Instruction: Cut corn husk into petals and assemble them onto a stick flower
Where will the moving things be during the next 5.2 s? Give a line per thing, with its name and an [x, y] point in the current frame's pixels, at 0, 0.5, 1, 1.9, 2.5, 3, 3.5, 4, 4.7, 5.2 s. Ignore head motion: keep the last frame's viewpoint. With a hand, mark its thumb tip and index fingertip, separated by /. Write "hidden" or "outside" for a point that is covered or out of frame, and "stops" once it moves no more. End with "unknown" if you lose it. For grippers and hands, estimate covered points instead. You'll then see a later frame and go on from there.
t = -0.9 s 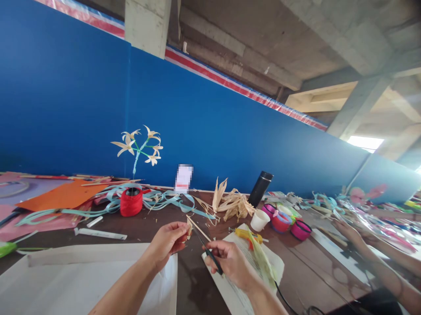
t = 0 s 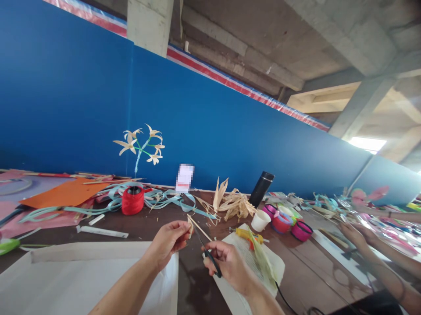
black-handled scissors: [208, 254] [207, 254] [208, 254] [225, 247] [235, 255] [237, 259] stops
single corn husk petal: [190, 227] [190, 228] [190, 227] [191, 226] [192, 226] [189, 225] [188, 224] [179, 216] hidden hidden
left hand: [191, 224]/[190, 231] [191, 223]/[189, 227] [192, 224]/[190, 228] [192, 225]/[191, 228] [193, 228]/[193, 226] [190, 225]/[190, 224] [189, 223]/[188, 223] [182, 216]/[178, 213] [180, 224]/[182, 226] [176, 233]/[175, 237]
right hand: [205, 259]/[203, 251] [203, 259]/[202, 251] [202, 259]/[201, 251] [222, 252]/[221, 244] [239, 261]/[240, 256] [246, 267]/[246, 260] [233, 237]/[232, 242] [200, 223]/[199, 228] [195, 220]/[194, 224] [204, 216]/[202, 221]

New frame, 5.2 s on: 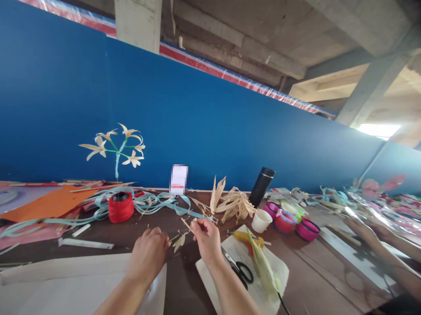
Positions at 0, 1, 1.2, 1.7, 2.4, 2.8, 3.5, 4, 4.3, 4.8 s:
single corn husk petal: hidden hidden hidden hidden [182, 228] [181, 226] [182, 226] [177, 228] [172, 227] [172, 228]
thin green flower stem: [173, 238] [173, 224] [174, 224] [177, 225] [176, 231] [174, 233] [172, 237] [168, 242] [166, 246] [163, 247]
left hand: [166, 241]/[166, 245] [171, 229]/[171, 230] [174, 230]/[174, 232] [178, 231]/[178, 234] [179, 231]/[178, 236] [179, 232]/[179, 239] [177, 231]/[178, 233] [175, 228]/[177, 229] [170, 226]/[172, 228] [169, 228]/[171, 228]
right hand: [194, 222]/[193, 226] [190, 225]/[190, 229] [189, 225]/[189, 229] [186, 226]/[186, 230] [184, 228]/[184, 229] [184, 227]/[180, 228] [186, 226]/[184, 232] [181, 231]/[180, 238] [180, 232]/[179, 238] [176, 235]/[176, 241]

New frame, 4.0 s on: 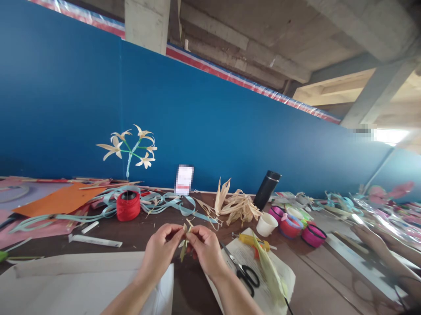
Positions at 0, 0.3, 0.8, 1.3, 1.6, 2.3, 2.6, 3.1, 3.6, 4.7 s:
single corn husk petal: [185, 228] [181, 227] [180, 228] [180, 228] [181, 228] [186, 231] [176, 237] stops
thin green flower stem: [185, 242] [185, 245] [184, 245] [183, 245] [184, 244] [188, 243] [191, 240] [199, 233] [201, 232] [204, 233]
left hand: [183, 229]/[184, 229] [179, 226]/[179, 228] [178, 228]/[178, 228] [178, 229]/[178, 229] [179, 230]/[180, 229] [187, 231]/[187, 226] [180, 225]/[181, 223] [175, 224]/[175, 223] [181, 218]/[181, 218] [182, 236]/[182, 239]
right hand: [189, 232]/[188, 238] [188, 232]/[187, 239] [185, 236]/[183, 242] [182, 239]/[182, 235] [183, 238]/[183, 236] [186, 236]/[184, 237] [191, 231]/[190, 230] [200, 224]/[197, 223] [203, 223]/[201, 222] [204, 223]/[202, 221]

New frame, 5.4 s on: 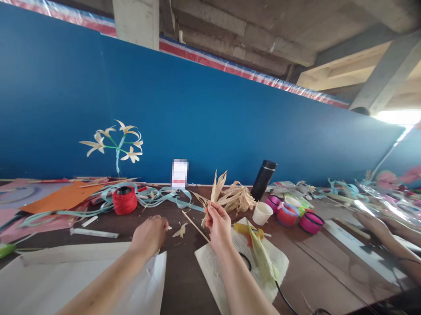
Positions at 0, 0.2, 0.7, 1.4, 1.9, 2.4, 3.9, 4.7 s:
single corn husk petal: [169, 228] [169, 228] [168, 227] [167, 225] [170, 224] [179, 214] stops
thin green flower stem: [206, 214] [206, 213] [220, 211] [214, 212] [209, 214] [198, 219] [189, 222] [188, 222]
left hand: [166, 227]/[167, 231] [171, 229]/[172, 228] [177, 232]/[182, 234] [165, 220]/[163, 223] [171, 222]/[169, 228] [180, 211]/[179, 217] [182, 219]/[184, 219] [180, 218]/[183, 217]
right hand: [209, 205]/[208, 203] [207, 206]/[208, 204] [226, 201]/[227, 197] [218, 202]/[219, 199] [212, 205]/[211, 202] [199, 209]/[197, 208] [189, 217]/[187, 216] [188, 217]/[187, 216]

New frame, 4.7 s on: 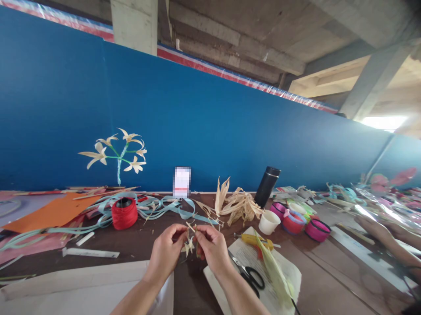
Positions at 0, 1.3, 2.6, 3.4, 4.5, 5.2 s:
right hand: [196, 231]/[194, 229] [195, 232]/[193, 231] [190, 236]/[188, 235] [193, 234]/[191, 234] [191, 232]/[188, 233] [193, 232]/[191, 237]

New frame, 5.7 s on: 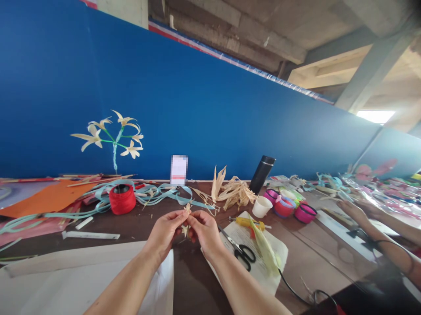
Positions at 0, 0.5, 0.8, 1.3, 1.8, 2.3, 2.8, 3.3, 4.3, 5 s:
single corn husk petal: [188, 209] [189, 208] [189, 208] [189, 209] [190, 211] [190, 218] [196, 220] stops
thin green flower stem: [187, 223] [188, 223] [188, 223] [188, 224] [188, 228] [187, 234] [187, 235] [193, 224] stops
left hand: [190, 213]/[193, 213] [190, 214]/[190, 210] [190, 214]/[192, 211] [190, 214]/[193, 212] [192, 215]/[193, 215] [196, 219]/[195, 219] [198, 223]/[197, 219] [198, 219]/[197, 223] stops
right hand: [190, 214]/[189, 219] [189, 216]/[188, 219] [190, 216]/[190, 218] [188, 216]/[190, 220] [196, 210]/[194, 209] [193, 215]/[192, 216] [197, 212]/[196, 216] [197, 211]/[197, 217] stops

